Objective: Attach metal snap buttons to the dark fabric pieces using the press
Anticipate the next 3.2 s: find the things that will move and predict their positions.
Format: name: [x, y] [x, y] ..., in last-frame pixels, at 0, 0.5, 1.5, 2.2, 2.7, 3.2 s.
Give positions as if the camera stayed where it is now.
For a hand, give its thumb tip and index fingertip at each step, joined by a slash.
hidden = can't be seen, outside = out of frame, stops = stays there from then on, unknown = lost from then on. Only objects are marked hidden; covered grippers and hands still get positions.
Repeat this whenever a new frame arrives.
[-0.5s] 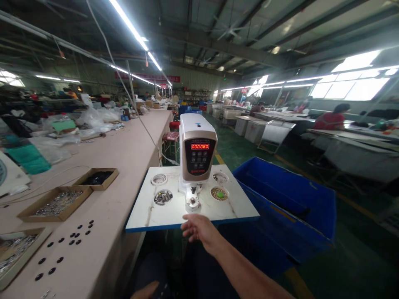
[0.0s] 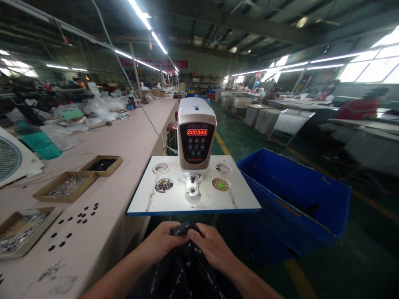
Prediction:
dark fabric piece with white lettering: [184, 267] [192, 236] [197, 216] [195, 211] [195, 212] [193, 214]
left hand: [191, 235]/[188, 238] [194, 204]/[194, 205] [195, 192]/[195, 193] [194, 187]/[194, 188] [195, 187]/[194, 188] [191, 188]/[188, 189]
right hand: [189, 228]/[188, 238] [194, 201]/[195, 207] [194, 187]/[194, 189] [194, 182]/[194, 186] [194, 183]/[193, 186] [194, 183]/[194, 189]

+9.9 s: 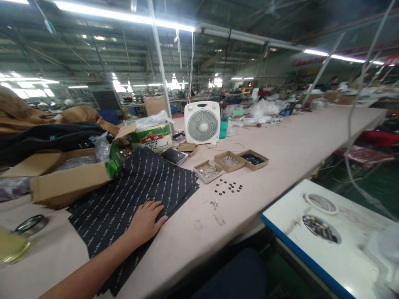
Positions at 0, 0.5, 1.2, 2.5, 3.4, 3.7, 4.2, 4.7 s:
dark fabric piece with white lettering: [131, 203] [133, 205] [202, 267] outside [251, 281] [258, 269] [249, 259] [254, 262]
left hand: [166, 215]/[165, 207] [162, 200]/[162, 203] [219, 237]/[242, 216] [251, 282]/[244, 278] [256, 273]/[248, 268] [250, 270]/[246, 271] [247, 279]/[249, 278] [248, 279]/[249, 277]

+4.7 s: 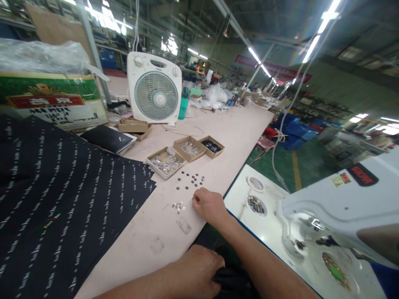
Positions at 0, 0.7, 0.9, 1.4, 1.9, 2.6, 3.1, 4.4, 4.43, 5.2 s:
dark fabric piece with white lettering: [231, 282] outside outside outside outside outside outside outside outside outside
small snap button part: [194, 198] [195, 198] [196, 200] [196, 201] [240, 265] outside outside hidden hidden hidden
left hand: [216, 285]/[216, 280] [217, 283]/[216, 280] [217, 282]/[216, 280] [213, 282]/[216, 282] outside outside outside outside outside outside
right hand: [196, 198]/[196, 200] [198, 202]/[193, 198] [197, 203]/[195, 200] [198, 203]/[194, 204] [241, 266]/[239, 269] outside outside outside outside outside

